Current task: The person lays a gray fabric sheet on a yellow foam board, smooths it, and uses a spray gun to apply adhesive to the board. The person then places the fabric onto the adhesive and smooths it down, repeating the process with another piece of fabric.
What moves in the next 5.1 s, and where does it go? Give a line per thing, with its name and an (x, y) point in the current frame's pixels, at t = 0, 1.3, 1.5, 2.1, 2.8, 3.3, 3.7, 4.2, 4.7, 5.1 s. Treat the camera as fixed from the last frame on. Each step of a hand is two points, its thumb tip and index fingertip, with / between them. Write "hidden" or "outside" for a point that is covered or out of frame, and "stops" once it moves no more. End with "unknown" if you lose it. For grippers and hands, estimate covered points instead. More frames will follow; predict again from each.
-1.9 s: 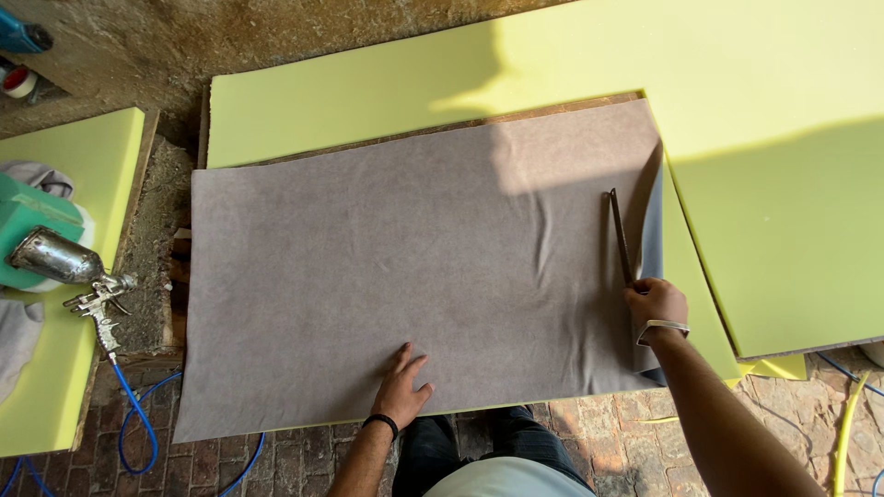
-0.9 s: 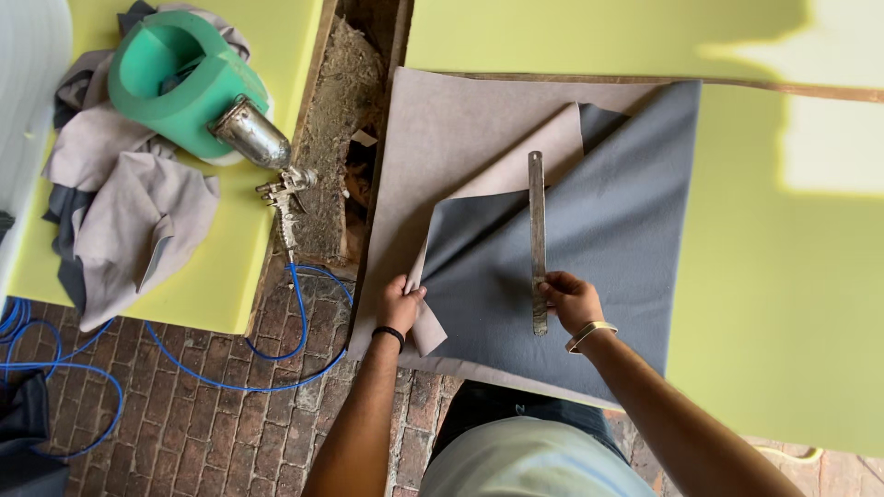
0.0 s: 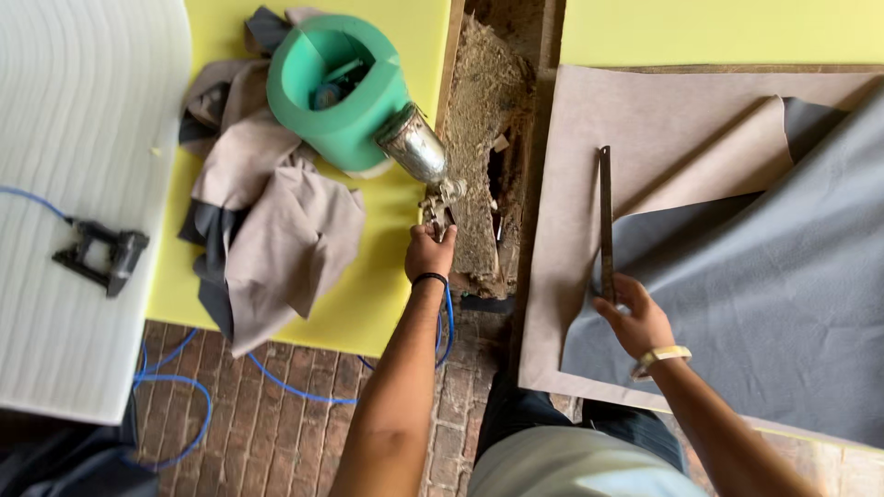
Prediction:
metal spray gun with blue hose: (431, 182) outside outside outside outside outside outside outside outside outside
left hand: (448, 229)/(425, 232) (794, 372)/(794, 317) (773, 376)/(771, 312) (855, 392)/(829, 283) (807, 378)/(783, 273) (804, 377)/(788, 276) (806, 381)/(786, 296) (790, 399)/(796, 306) (810, 403)/(803, 303) (807, 404)/(798, 307)
right hand: (593, 302)/(607, 281) outside outside outside outside outside outside outside outside outside

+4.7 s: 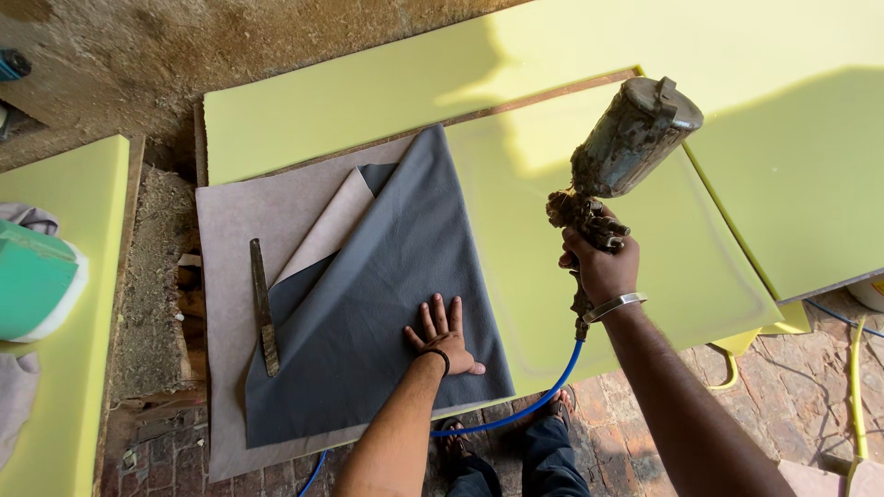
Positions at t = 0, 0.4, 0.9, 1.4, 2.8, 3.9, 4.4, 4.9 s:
metal spray gun with blue hose: (602, 191) (639, 270) (711, 218) (748, 274) (784, 207) (757, 303) (608, 262) (265, 278)
left hand: (482, 371)/(452, 297) (481, 373)/(452, 301) (480, 372)/(452, 300) (477, 374)/(450, 301) (472, 374)/(445, 303) (473, 386)/(456, 317) (472, 372)/(462, 333) (300, 356)/(301, 345)
right hand: (568, 232)/(580, 206) (620, 316)/(635, 284) (662, 261)/(680, 232) (694, 315)/(713, 292) (722, 247)/(733, 226) (700, 328)/(706, 319) (582, 295)/(595, 274) (293, 359)/(305, 285)

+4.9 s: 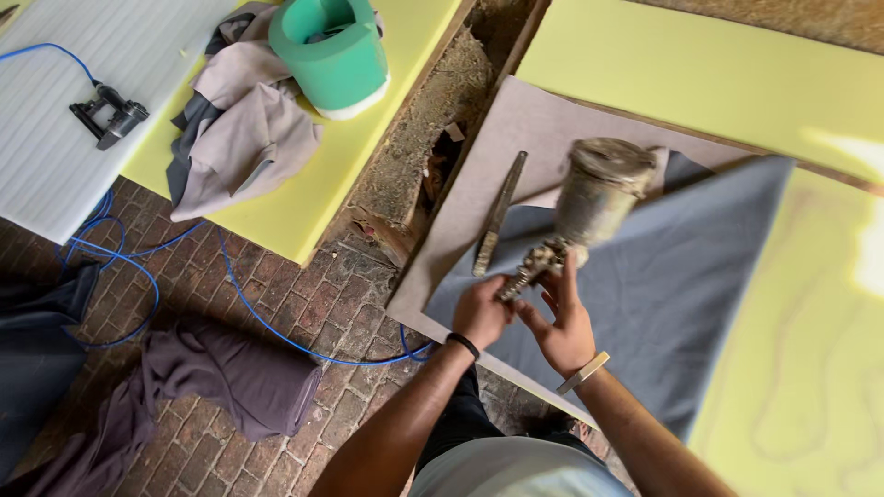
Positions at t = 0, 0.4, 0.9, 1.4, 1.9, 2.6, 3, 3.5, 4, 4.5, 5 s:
gray fabric sheet: (608, 269) (608, 269) (608, 269) (608, 269) (601, 283) (607, 294) (646, 339) (696, 350) (658, 332) (703, 362) (699, 364)
metal spray gun with blue hose: (573, 232) (398, 150) (389, 150) (382, 159) stops
left hand: (510, 298)/(516, 289) (395, 225)/(406, 208) (388, 228)/(380, 206) (481, 272)/(479, 256) (481, 277)/(489, 278) (629, 283)/(620, 244) (659, 353)/(639, 325) (702, 365)/(684, 360) outside/(716, 464) outside outside/(846, 488)
right hand: (520, 306)/(576, 251) (493, 316)/(505, 302) (498, 308)/(541, 296) (458, 293)/(490, 267) (475, 343)/(486, 335) (666, 476)/(649, 447) outside outside outside outside outside

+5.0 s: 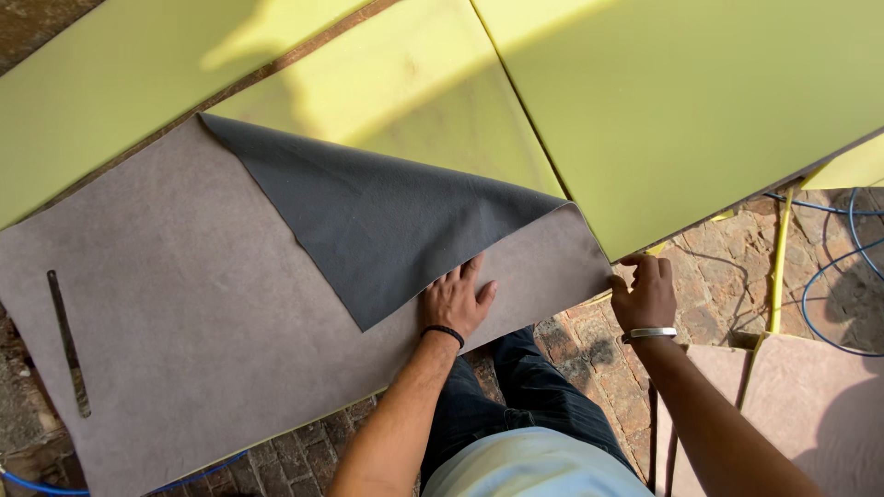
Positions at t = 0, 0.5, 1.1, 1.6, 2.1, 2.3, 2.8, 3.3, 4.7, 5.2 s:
gray fabric sheet: (290, 290) (307, 276) (258, 266) (287, 221) (290, 216) (303, 216) (305, 217) (303, 239) stops
left hand: (495, 285)/(474, 247) (394, 308)/(378, 289) (384, 124)/(386, 122) (416, 47)/(414, 78) (447, 42)/(447, 75) (454, 33)/(455, 55) (454, 21)/(463, 28) (404, 78)/(379, 40) (332, 113)/(290, 83) (501, 313)/(493, 263)
right hand: (614, 279)/(627, 265) (496, 273)/(505, 227) (396, 326)/(385, 283) (303, 129)/(293, 85) (434, 171)/(427, 132) (446, 140)/(453, 118) (427, 111)/(423, 82) (417, 51)/outside (529, 242)/(578, 203) (517, 222)/(567, 183)

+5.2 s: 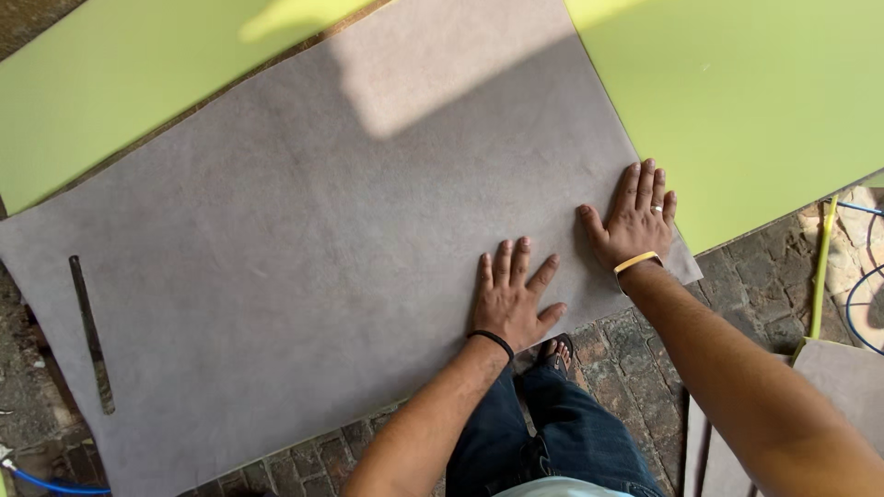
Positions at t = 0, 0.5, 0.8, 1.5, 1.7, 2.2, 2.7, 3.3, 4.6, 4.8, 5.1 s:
left hand: (564, 306)/(555, 251) (427, 303)/(387, 278) (367, 316)/(320, 302) (320, 141)/(285, 106) (316, 118)/(281, 86) (318, 129)/(281, 94) (354, 180)/(320, 145) (439, 386)/(439, 367) (146, 345)/(143, 346) (132, 361)/(123, 360) (126, 371)/(115, 373)
right hand: (583, 207)/(637, 166) (585, 230)/(627, 179) (550, 247)/(575, 190) (360, 116)/(366, 61) (358, 83)/(366, 26) (517, 25)/outside (602, 255)/(659, 222) (468, 348)/(472, 310) (314, 399)/(312, 333) (327, 391)/(323, 334) (342, 376)/(332, 344)

